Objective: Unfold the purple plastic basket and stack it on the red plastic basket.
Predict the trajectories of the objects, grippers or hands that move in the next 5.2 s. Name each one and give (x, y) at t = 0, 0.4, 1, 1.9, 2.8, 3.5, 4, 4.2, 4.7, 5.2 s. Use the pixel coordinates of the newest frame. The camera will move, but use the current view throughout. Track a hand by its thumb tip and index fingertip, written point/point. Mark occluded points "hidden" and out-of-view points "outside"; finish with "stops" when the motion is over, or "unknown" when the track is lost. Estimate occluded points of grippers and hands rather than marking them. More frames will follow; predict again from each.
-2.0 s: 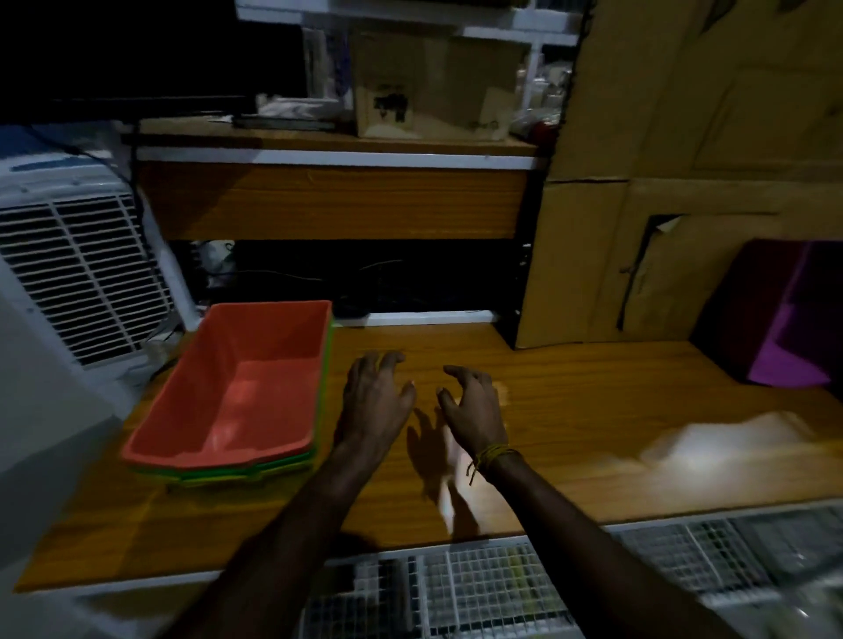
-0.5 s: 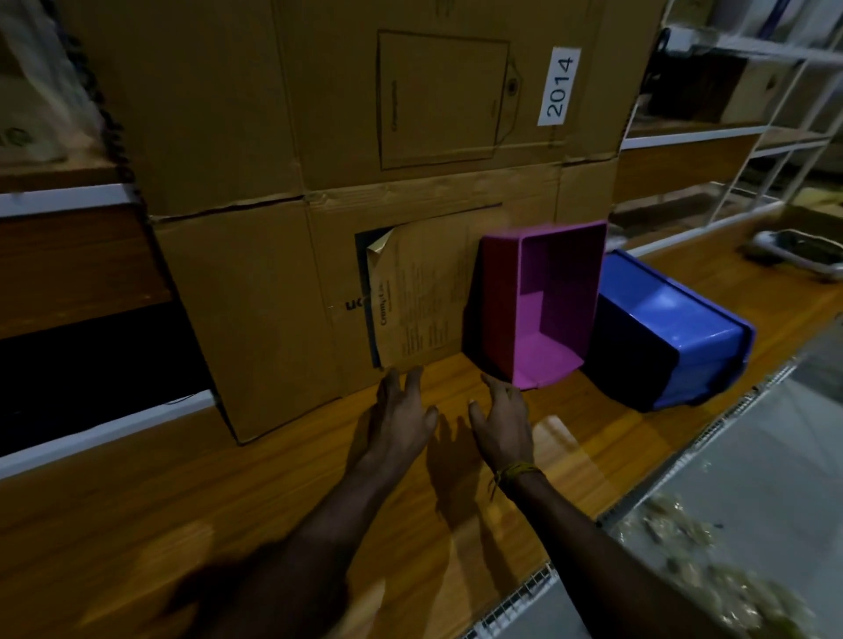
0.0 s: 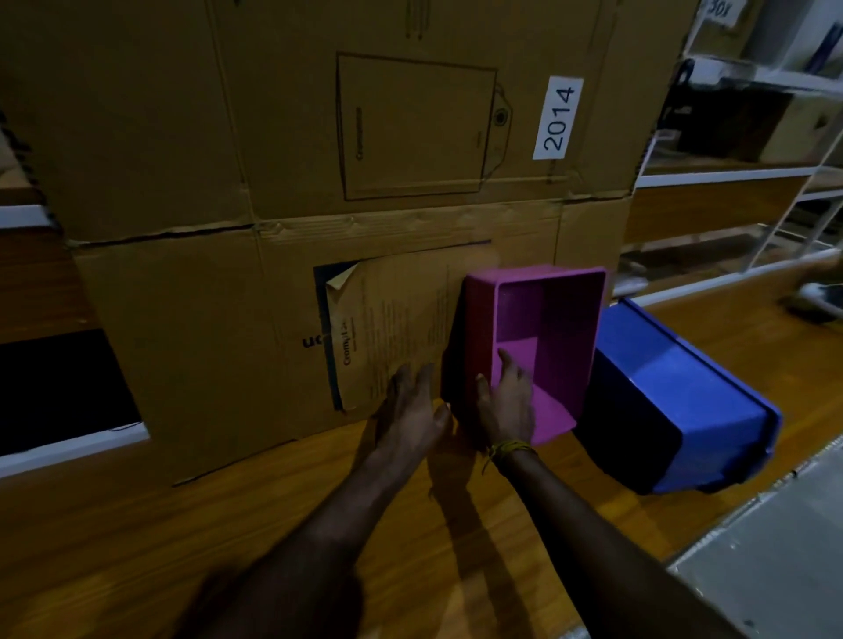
purple plastic basket: (529, 350) (530, 355) (498, 357) (406, 466) (311, 562) outside (190, 627) outside outside outside
left hand: (445, 400)/(427, 360) (472, 367)/(458, 332) (486, 354)/(476, 326) (309, 448)/(303, 415) outside/(37, 584) outside outside outside outside outside
right hand: (482, 375)/(501, 350) (488, 346)/(494, 335) (513, 385)/(511, 376) (374, 511)/(403, 503) (398, 610)/(418, 552) outside outside outside outside outside

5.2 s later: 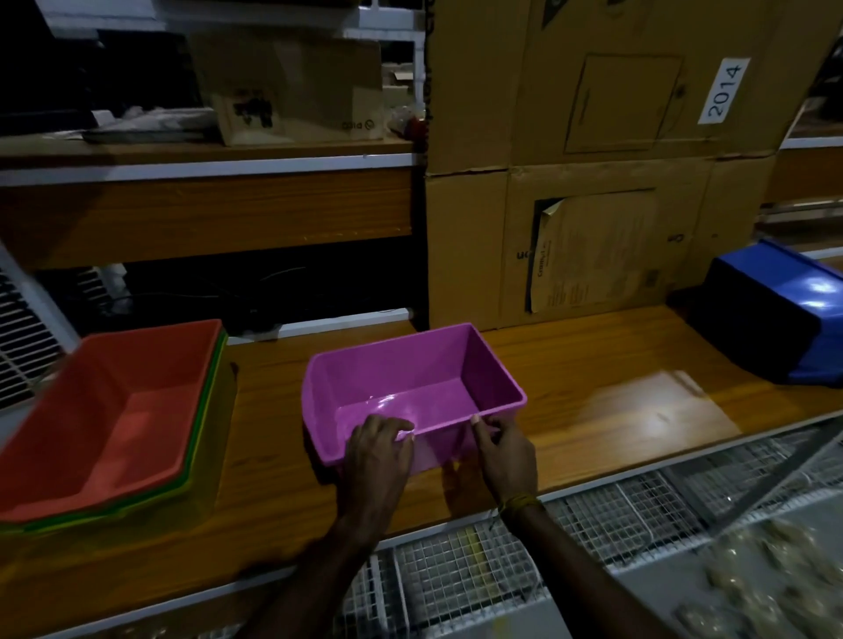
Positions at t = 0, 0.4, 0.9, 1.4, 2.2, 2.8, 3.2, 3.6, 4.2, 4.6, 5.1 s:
purple plastic basket: (410, 398) (406, 397) (416, 423) (426, 402) (411, 395) (397, 396) (379, 392) (306, 322) (159, 343) (158, 368) (171, 384)
left hand: (409, 440)/(412, 429) (385, 435)/(396, 417) (336, 426)/(337, 413) (311, 331)/(326, 343) (349, 386)/(354, 386) (377, 388)/(371, 377) (333, 348)/(332, 348) (191, 283)/(198, 292) outside outside outside
right hand: (474, 418)/(481, 428) (425, 434)/(440, 426) (470, 425)/(466, 413) (509, 345)/(490, 344) (484, 382)/(472, 394) (469, 378)/(466, 369) (443, 348)/(440, 346) (332, 288)/(333, 286) (111, 292)/(122, 289) (93, 348)/(97, 344) (141, 393)/(138, 384)

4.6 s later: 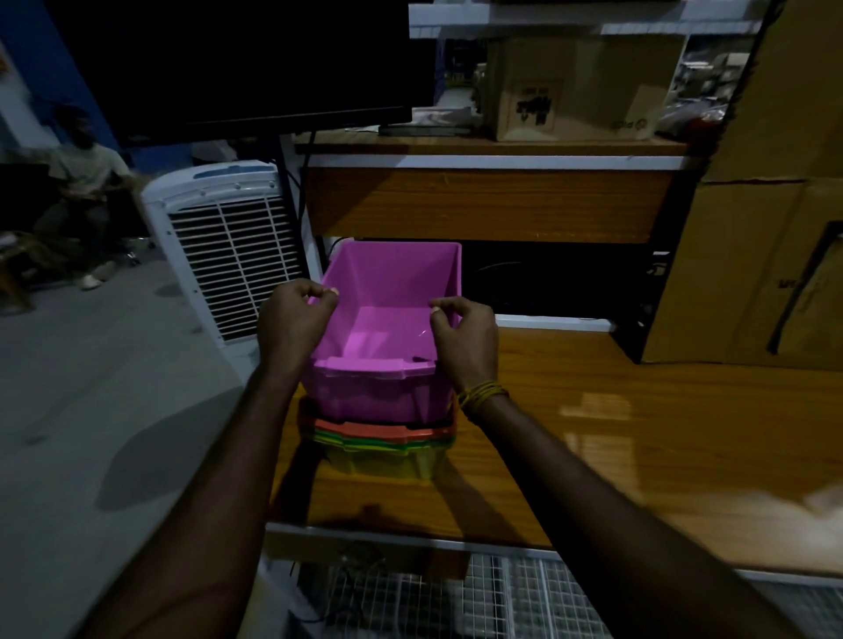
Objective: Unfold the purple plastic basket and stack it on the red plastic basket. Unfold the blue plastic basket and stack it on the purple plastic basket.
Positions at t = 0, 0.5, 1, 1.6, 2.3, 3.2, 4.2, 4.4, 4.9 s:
purple plastic basket: (387, 332) (390, 347) (392, 355) (393, 333) stops
left hand: (333, 289)/(330, 295) (332, 329)/(330, 330) (334, 344)/(332, 344) (474, 350)/(466, 333) (818, 433)/(804, 402) outside outside outside outside
right hand: (433, 309)/(426, 306) (440, 354)/(434, 346) (445, 370)/(439, 362) (518, 380)/(521, 360) outside outside outside outside outside

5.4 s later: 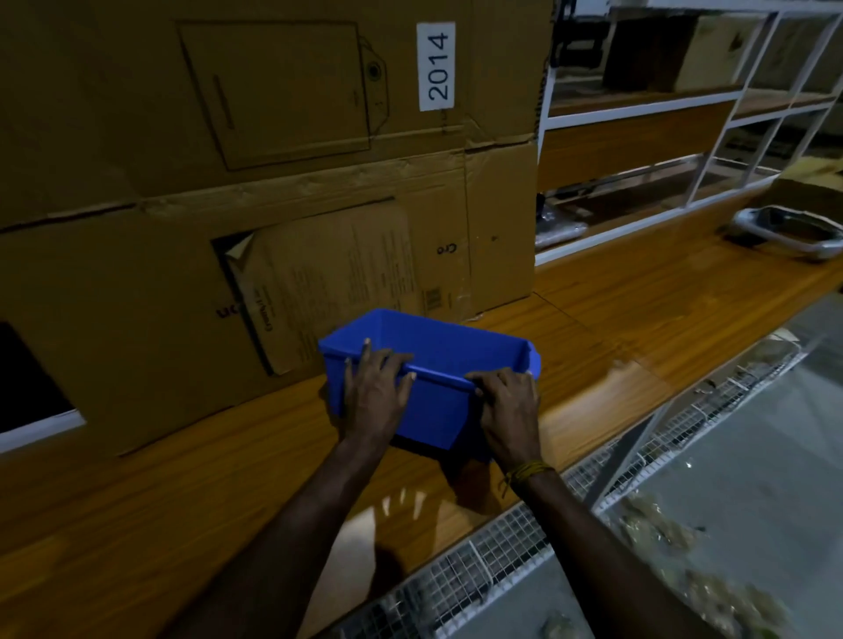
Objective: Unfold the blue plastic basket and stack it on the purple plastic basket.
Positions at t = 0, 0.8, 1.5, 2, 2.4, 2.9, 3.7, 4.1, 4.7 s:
blue plastic basket: (429, 374) (341, 425) (304, 493) (281, 509) (208, 549) (121, 595) outside outside outside
left hand: (409, 375)/(407, 357) (315, 467)/(323, 457) (262, 508)/(236, 484) (145, 462)/(136, 449) (36, 536)/(26, 518) outside outside outside outside
right hand: (485, 391)/(473, 379) (369, 460)/(401, 452) (373, 477)/(379, 460) (380, 433)/(366, 454) (315, 479)/(307, 467) (219, 585)/(197, 561) (110, 624)/(125, 596) outside (35, 628)/(45, 604)

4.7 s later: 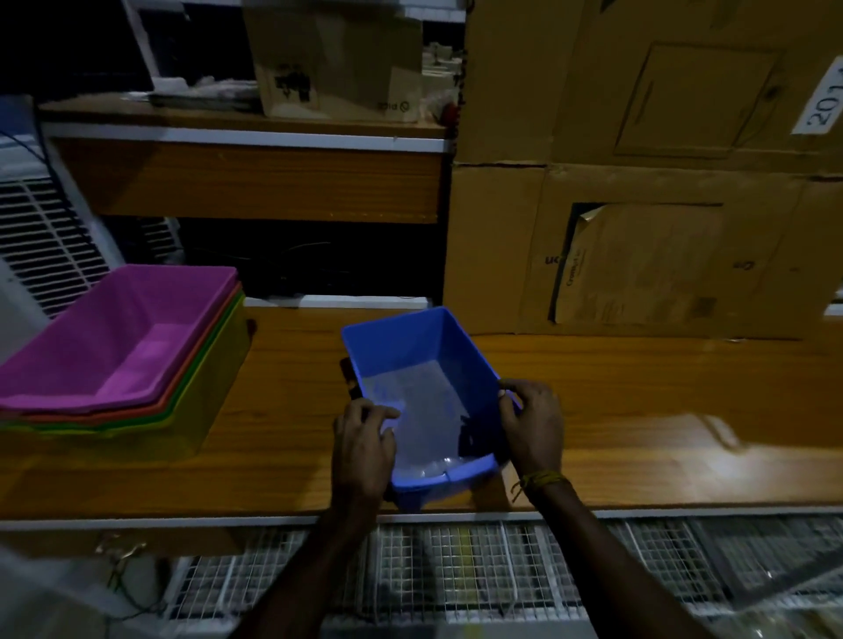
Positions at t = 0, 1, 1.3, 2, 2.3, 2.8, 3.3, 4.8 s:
blue plastic basket: (424, 403) (423, 374) (405, 374) (206, 254) (78, 231) (46, 280) (83, 316) (109, 333)
left hand: (383, 436)/(392, 419) (380, 334)/(366, 337) (364, 353)/(356, 348) (131, 185)/(138, 188) outside/(2, 159) outside (15, 284)/(26, 290) (81, 320)/(69, 307)
right hand: (504, 395)/(501, 386) (472, 334)/(468, 343) (453, 350)/(450, 351) (257, 229)/(266, 235) (114, 193)/(133, 198) (84, 245)/(103, 244) (128, 311)/(142, 302) (176, 343)/(182, 326)

